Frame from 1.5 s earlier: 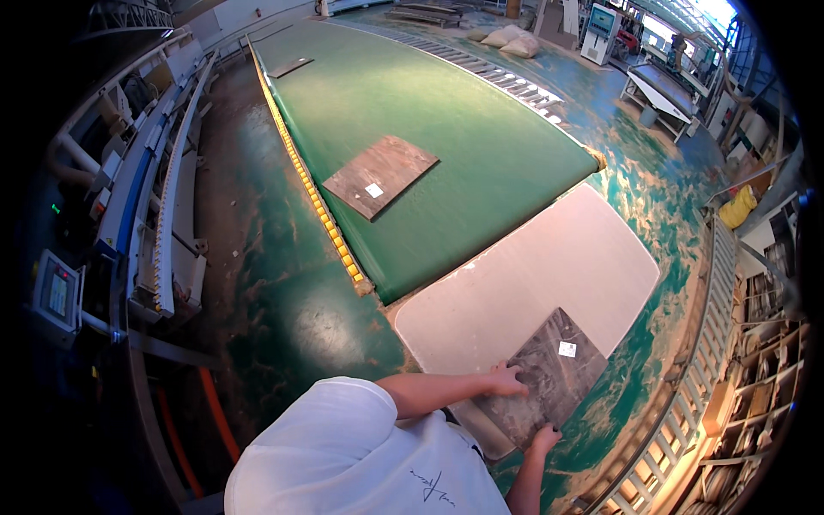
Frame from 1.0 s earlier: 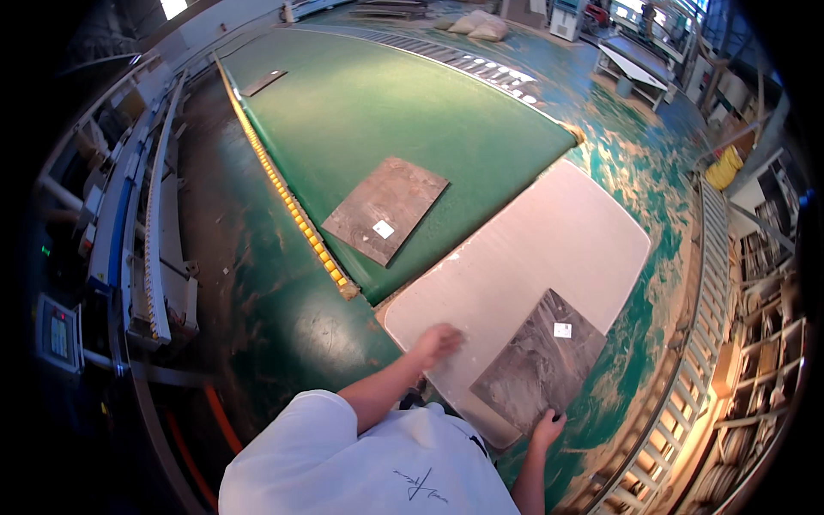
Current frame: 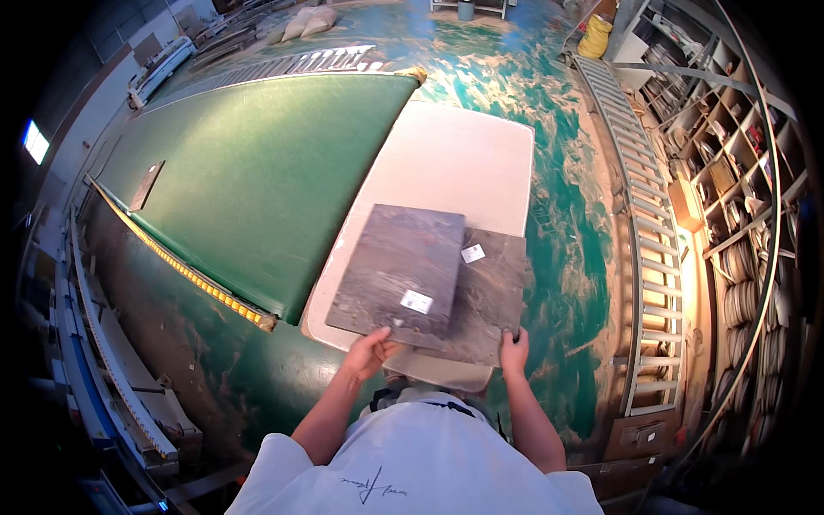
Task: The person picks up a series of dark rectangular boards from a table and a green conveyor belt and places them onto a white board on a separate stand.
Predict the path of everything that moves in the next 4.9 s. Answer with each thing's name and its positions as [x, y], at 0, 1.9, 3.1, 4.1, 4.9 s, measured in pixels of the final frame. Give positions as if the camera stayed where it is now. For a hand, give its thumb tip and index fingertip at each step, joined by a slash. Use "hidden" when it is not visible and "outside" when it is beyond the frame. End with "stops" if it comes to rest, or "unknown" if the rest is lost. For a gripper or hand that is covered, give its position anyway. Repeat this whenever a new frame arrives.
small dark marbled board with white label: [399, 272] [469, 292] [475, 297] [479, 294] hidden
small dark marbled board with white label: [147, 185] [147, 185] [147, 185] [317, 250] [494, 295]
left hand: [384, 328]/[393, 325] [443, 307]/[426, 289] [401, 303]/[413, 304] [314, 295]/[324, 288] [459, 371]/[464, 375]
right hand: [507, 329]/[515, 325] [517, 308]/[519, 301] [525, 314]/[528, 311] [517, 314]/[523, 307] [531, 314]/[521, 311]

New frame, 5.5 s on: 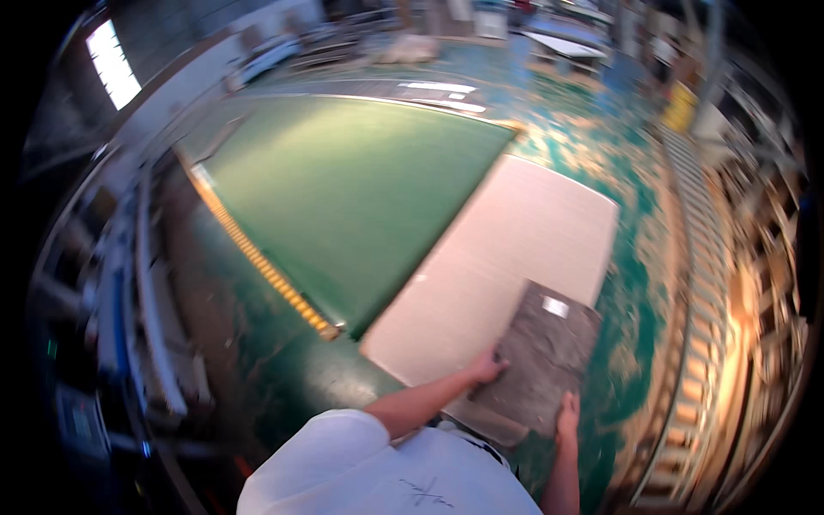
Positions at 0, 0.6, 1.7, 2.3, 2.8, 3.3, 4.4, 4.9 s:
small dark marbled board with white label: [538, 357] [518, 361] [424, 508] outside outside outside hidden hidden
left hand: [510, 363]/[499, 342] [515, 362]/[505, 342] [426, 482]/[430, 476] outside outside outside outside [346, 472]/[336, 459]
right hand: [570, 394]/[573, 390] [570, 383]/[572, 389] [501, 476]/[510, 471] outside outside [309, 486]/[312, 482] [456, 509]/[465, 500] [517, 479]/[519, 476]

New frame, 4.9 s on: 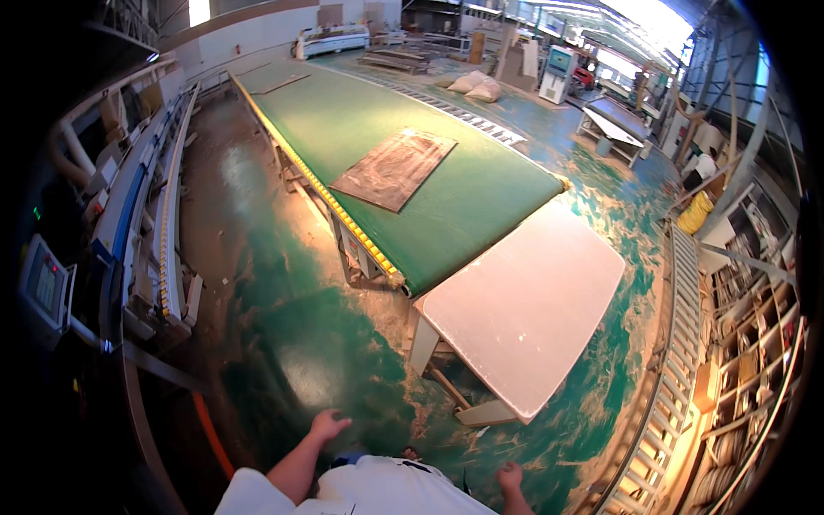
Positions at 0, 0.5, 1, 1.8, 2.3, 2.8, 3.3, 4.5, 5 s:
long dark marbled board with white label: [395, 167] [395, 167] [395, 167] [509, 241] [542, 269] [553, 279] [542, 289] [535, 292] [535, 292]
left hand: [341, 425]/[331, 411] [345, 369]/[334, 364] [395, 265]/[390, 248] [431, 324]/[425, 302] [448, 355]/[460, 335] [459, 343]/[471, 324] [468, 341]/[476, 319] [467, 342]/[474, 319] unknown
right hand: [495, 467]/[496, 466] [511, 458]/[517, 459] [541, 400]/[543, 400] [534, 375]/[536, 372] [533, 384]/[542, 382] [542, 377]/[552, 380] [546, 380]/[549, 386] [553, 363]/[550, 373] [553, 364]/[548, 375]

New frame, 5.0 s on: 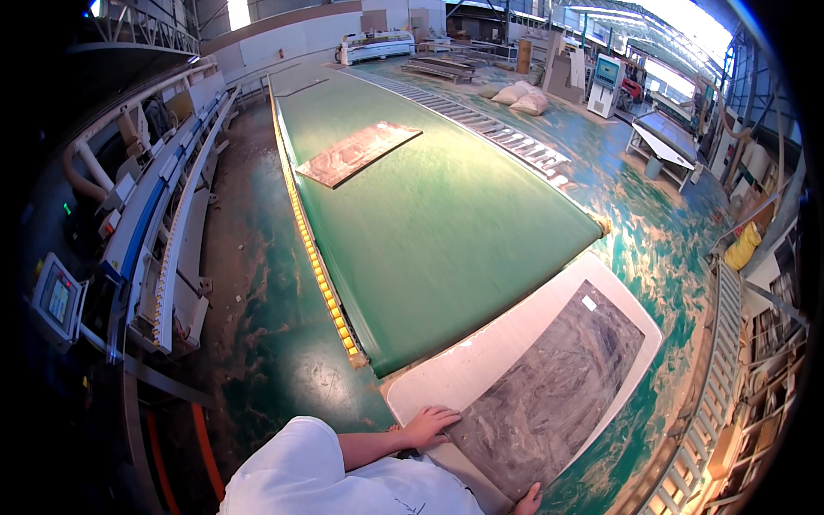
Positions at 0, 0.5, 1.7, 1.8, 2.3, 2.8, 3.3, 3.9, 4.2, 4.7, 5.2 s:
long dark marbled board with white label: [358, 152] [358, 152] [358, 152] [358, 152] [358, 152] [479, 307] [522, 356] [562, 396] [571, 394] [567, 390] [562, 388]
right hand: [541, 481]/[538, 484] [541, 482]/[538, 485] [539, 484]/[532, 485] [539, 484]/[533, 485] [539, 475]/[549, 472] [476, 427]/[492, 414] [519, 454]/[515, 456] [515, 505]/[512, 506] [531, 502]/[529, 503] [539, 487]/[552, 482] [543, 486]/[556, 480]

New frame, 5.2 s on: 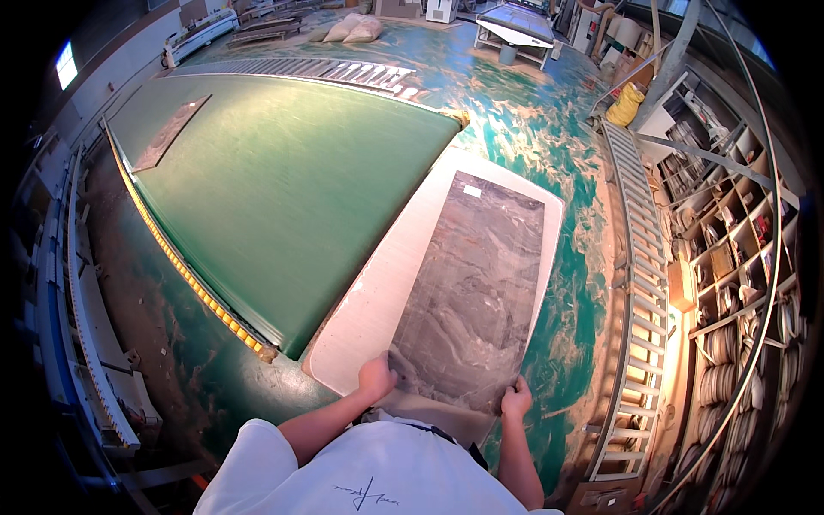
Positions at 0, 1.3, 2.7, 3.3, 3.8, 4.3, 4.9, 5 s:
long dark marbled board with label and yellow tag: [170, 131] [170, 131] [170, 131] [170, 131] [211, 230] [276, 244] [459, 340] [464, 341]
left hand: [391, 371]/[386, 358] [382, 377]/[395, 359] [297, 388]/[300, 397] [267, 418]/[272, 426] [217, 365]/[225, 368] [310, 355]/[298, 340] [355, 433]/[337, 428] [358, 431]/[340, 426]
right hand: [510, 386]/[519, 375] [501, 414]/[507, 415] [451, 365]/[452, 371] [335, 319]/[338, 316] [344, 300]/[347, 304] [436, 322]/[436, 331] [478, 442]/[474, 445] [480, 445]/[476, 447]

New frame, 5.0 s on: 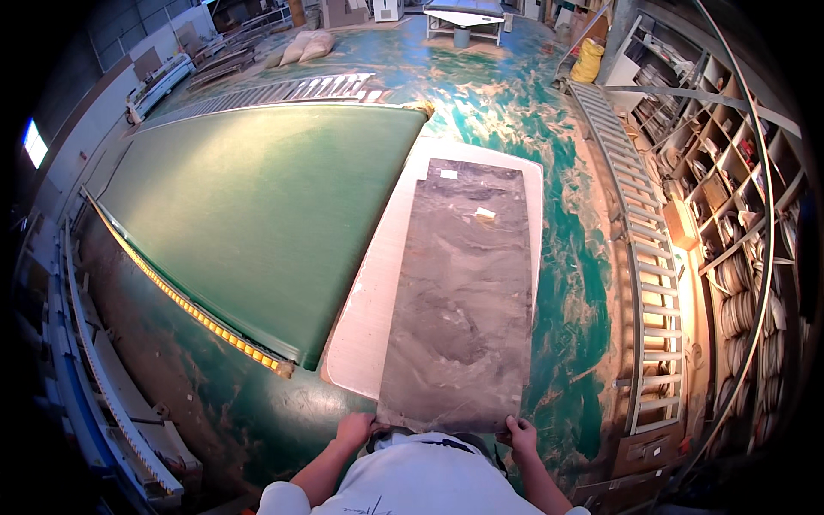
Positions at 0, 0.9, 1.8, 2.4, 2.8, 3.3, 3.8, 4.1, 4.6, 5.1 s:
long dark marbled board with label and yellow tag: [461, 309] [438, 263] [450, 272] [455, 278] [465, 278] [468, 277] [461, 278] stops
left hand: [388, 427]/[370, 426] [404, 377]/[397, 362] [401, 376]/[396, 368] [398, 374]/[392, 370] [396, 376]/[388, 372] [396, 375]/[387, 373] [399, 375]/[391, 373] [394, 373]/[392, 374] [335, 412]/[332, 412] [342, 410]/[337, 412]
right hand: [510, 417]/[507, 421] [528, 368]/[529, 366] [526, 369]/[530, 369] [525, 368]/[525, 372] [526, 388]/[532, 382] [527, 384]/[531, 384] [529, 382]/[532, 383] [531, 383]/[535, 383] [548, 379]/[550, 373] [489, 355]/[491, 346]

